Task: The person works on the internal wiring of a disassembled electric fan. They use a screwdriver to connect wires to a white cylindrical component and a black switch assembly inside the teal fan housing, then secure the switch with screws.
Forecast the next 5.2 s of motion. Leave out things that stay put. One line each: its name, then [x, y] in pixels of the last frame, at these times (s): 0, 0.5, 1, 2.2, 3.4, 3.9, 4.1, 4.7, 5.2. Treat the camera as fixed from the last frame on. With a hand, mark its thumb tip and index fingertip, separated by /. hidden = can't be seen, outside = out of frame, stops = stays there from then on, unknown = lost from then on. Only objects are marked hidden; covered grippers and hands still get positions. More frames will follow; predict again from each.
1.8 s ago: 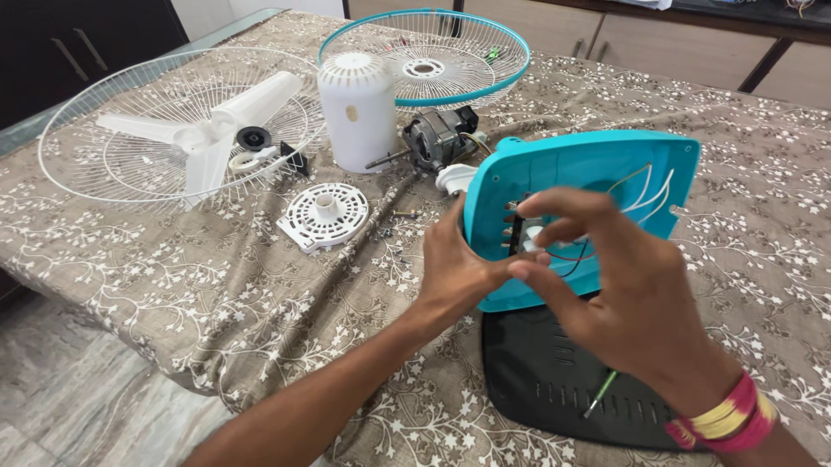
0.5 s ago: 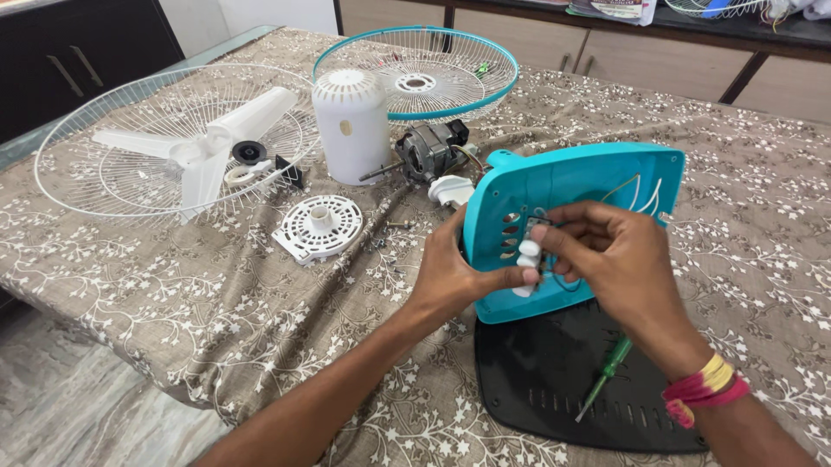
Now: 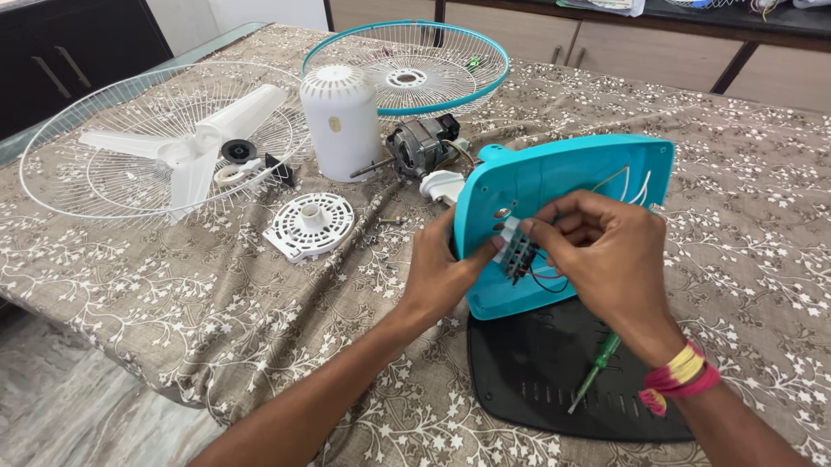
black switch assembly with white buttons: [515, 249] [519, 243] [507, 244] [509, 233] [506, 235] [501, 234] stops
left hand: [501, 242]/[495, 216] [499, 244]/[492, 220] [477, 246]/[490, 214] [514, 253]/[494, 213] [499, 253]/[491, 228] [508, 240]/[488, 215] [505, 240]/[483, 213] [506, 240]/[479, 203] [506, 240]/[481, 211]
right hand: [533, 227]/[541, 223] [554, 231]/[553, 198] [520, 269]/[527, 237] [522, 298]/[500, 279] [523, 297]/[497, 278] [520, 302]/[505, 292] [514, 296]/[501, 285] [502, 295]/[519, 277] [492, 287]/[511, 268]

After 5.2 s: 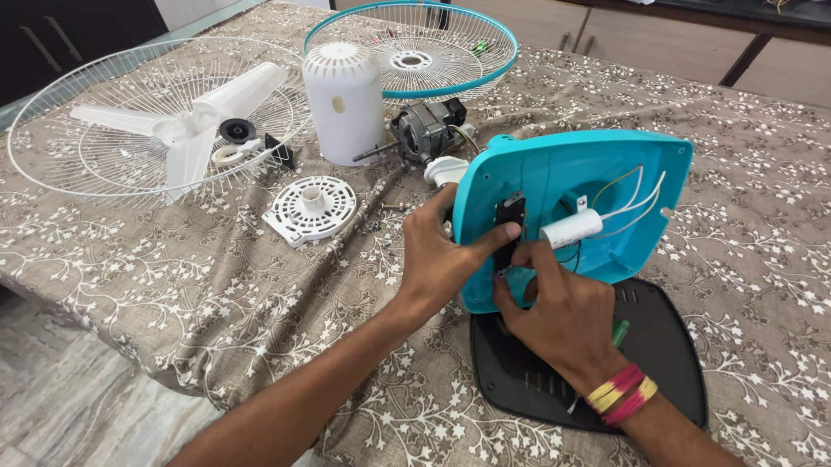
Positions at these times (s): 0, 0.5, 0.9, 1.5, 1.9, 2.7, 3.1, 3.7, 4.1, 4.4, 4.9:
teal fan base housing: [569, 214] [570, 214] [571, 213] [598, 185] [603, 179] [583, 179] [579, 179] [574, 181] [574, 181] [578, 183] [584, 173]
black switch assembly with white buttons: [509, 230] [511, 228] [510, 227] [551, 198] [561, 206] [549, 204] [549, 202] [544, 203] [543, 204] [546, 204] [548, 213]
left hand: [518, 231]/[492, 200] [520, 238]/[491, 198] [520, 237]/[490, 193] [556, 211]/[528, 163] [585, 229]/[539, 173] [567, 209]/[528, 190] [564, 211]/[528, 186] [561, 215]/[523, 182] stops
right hand: [500, 279]/[521, 259] [502, 280]/[524, 254] [500, 282]/[521, 254] [530, 232]/[541, 223] [430, 250]/[429, 236] [405, 247]/[365, 204] [401, 241]/[372, 203] [365, 236]/[370, 227] [366, 238]/[376, 229] [354, 228]/[361, 222] [525, 163]/[515, 154]

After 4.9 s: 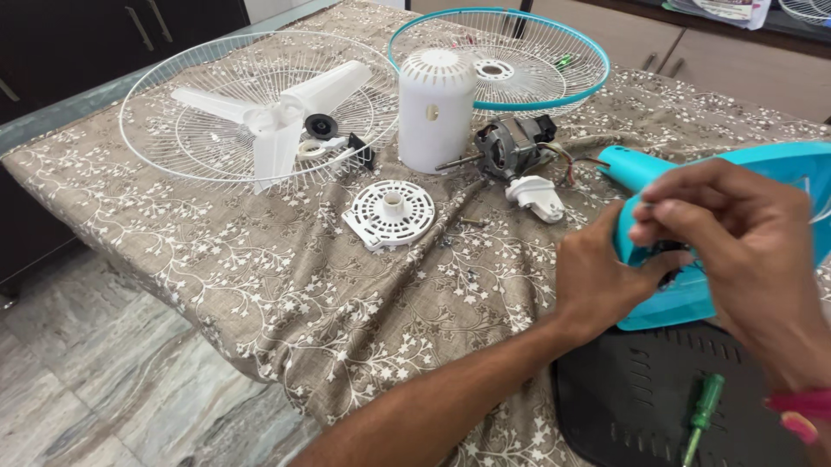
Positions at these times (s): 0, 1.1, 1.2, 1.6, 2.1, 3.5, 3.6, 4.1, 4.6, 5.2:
teal fan base housing: [721, 221] [739, 226] [741, 226] [739, 226] [740, 225] [735, 216] [732, 215] [740, 217] [743, 221] [745, 243]
black switch assembly with white buttons: [667, 257] [670, 253] [672, 252] [674, 254] [675, 253] [672, 248] [668, 249] [673, 252] [680, 251] [684, 258]
green screwdriver: [701, 418] [701, 418] [701, 418] [701, 418] [701, 418] [701, 418] [701, 418] [701, 418] [701, 418] [709, 435]
left hand: [687, 260]/[643, 217] [694, 263]/[644, 218] [695, 261]/[647, 219] [695, 264]/[646, 216] [700, 263]/[652, 216] [686, 259]/[649, 222] [686, 262]/[647, 223] [691, 263]/[651, 230] [699, 264]/[654, 228] [708, 269]/[658, 216]
right hand: [664, 204]/[653, 193] [703, 225]/[705, 213] [702, 223]/[703, 214] [705, 223]/[711, 218] [712, 221]/[716, 218] [691, 216]/[724, 241] [690, 224]/[727, 238] [695, 218]/[729, 249] [707, 217]/[730, 252] [740, 444]/[707, 400]

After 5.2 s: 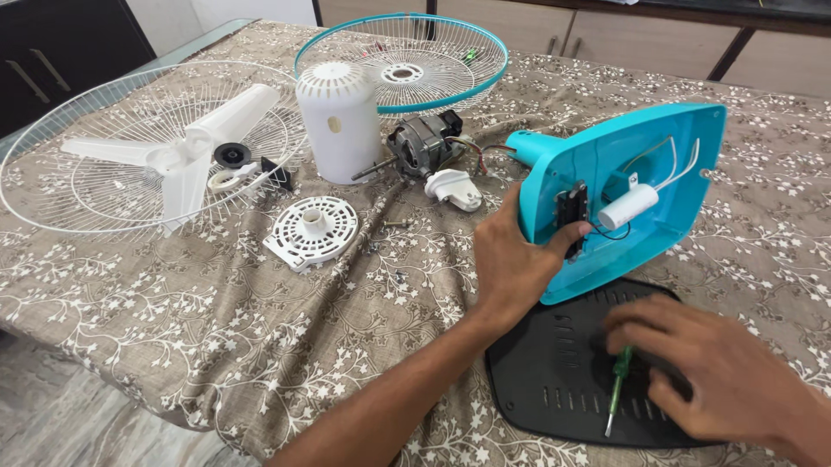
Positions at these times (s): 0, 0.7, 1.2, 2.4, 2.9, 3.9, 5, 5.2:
black switch assembly with white buttons: [571, 221] [575, 218] [578, 222] [579, 220] [576, 222] [581, 223] [583, 238] [585, 239]
green screwdriver: [619, 380] [683, 215] [668, 223] [659, 226] [654, 223] [652, 227] [653, 239] [648, 233]
left hand: [590, 227]/[544, 186] [592, 229]/[533, 166] [596, 232]/[540, 149] [600, 232]/[543, 160] [595, 233]/[537, 161] [599, 231]/[544, 168] [582, 208]/[554, 175] [582, 209]/[555, 173]
right hand: [654, 381]/[621, 347] [688, 224]/[692, 195] [665, 231]/[668, 211] [646, 231]/[675, 219] [640, 223]/[669, 226] [635, 232]/[660, 221] [630, 247]/[659, 229] [645, 246]/[663, 227]

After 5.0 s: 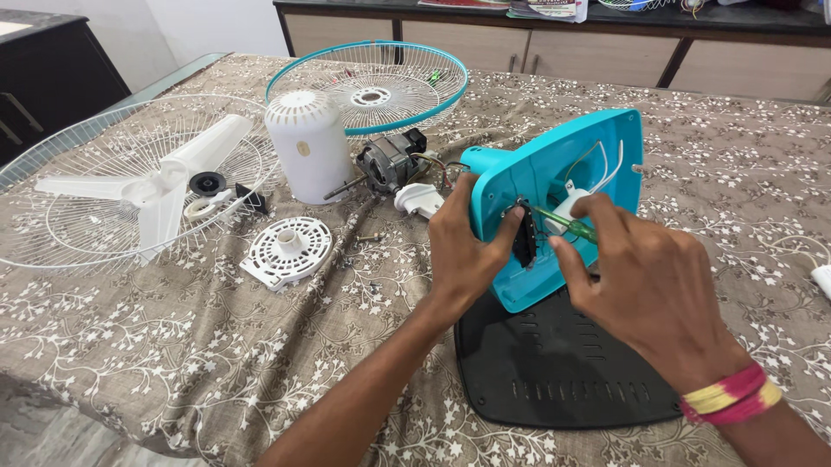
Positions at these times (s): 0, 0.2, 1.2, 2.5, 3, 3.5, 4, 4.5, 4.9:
green screwdriver: [579, 230] [573, 225] [555, 222] [569, 307] [527, 335] [558, 336] stops
left hand: [519, 207]/[493, 180] [519, 209]/[493, 178] [518, 209]/[491, 179] [530, 243]/[485, 177] [522, 245]/[484, 193] [522, 247]/[483, 198] [526, 248]/[470, 206] [526, 252]/[476, 205] [524, 251]/[483, 203]
right hand: [561, 239]/[584, 221] [573, 236]/[587, 218] [554, 219]/[557, 249] [570, 315]/[592, 329] [533, 319]/[535, 293] [538, 301]/[538, 268] [451, 305]/[442, 287] [376, 280]/[355, 267] [382, 273]/[363, 267]

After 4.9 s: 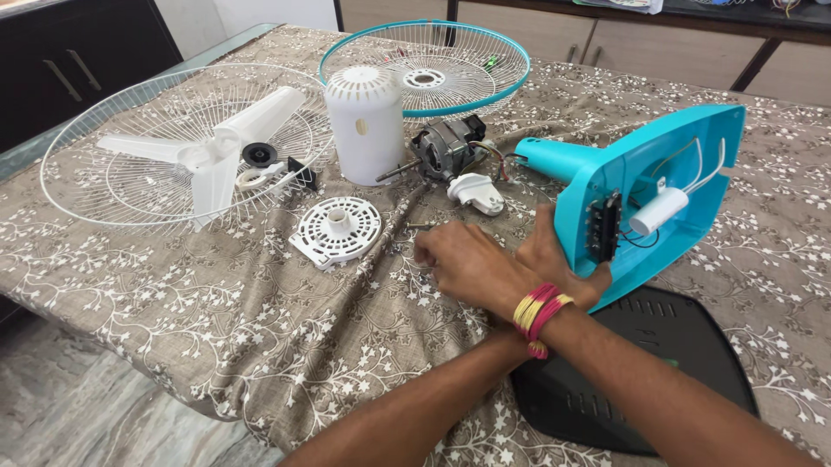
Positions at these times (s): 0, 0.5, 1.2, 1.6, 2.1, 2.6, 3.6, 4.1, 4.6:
small metal screw: hidden hidden hidden hidden hidden hidden [656, 263] [614, 270] [615, 270]
right hand: [444, 266]/[424, 257] [446, 261]/[426, 246] [451, 262]/[411, 223] [445, 260]/[409, 234] [438, 254]/[413, 241] [413, 254]/[414, 251] [664, 266]/[650, 258] [623, 274]/[617, 269] [622, 270]/[621, 266]

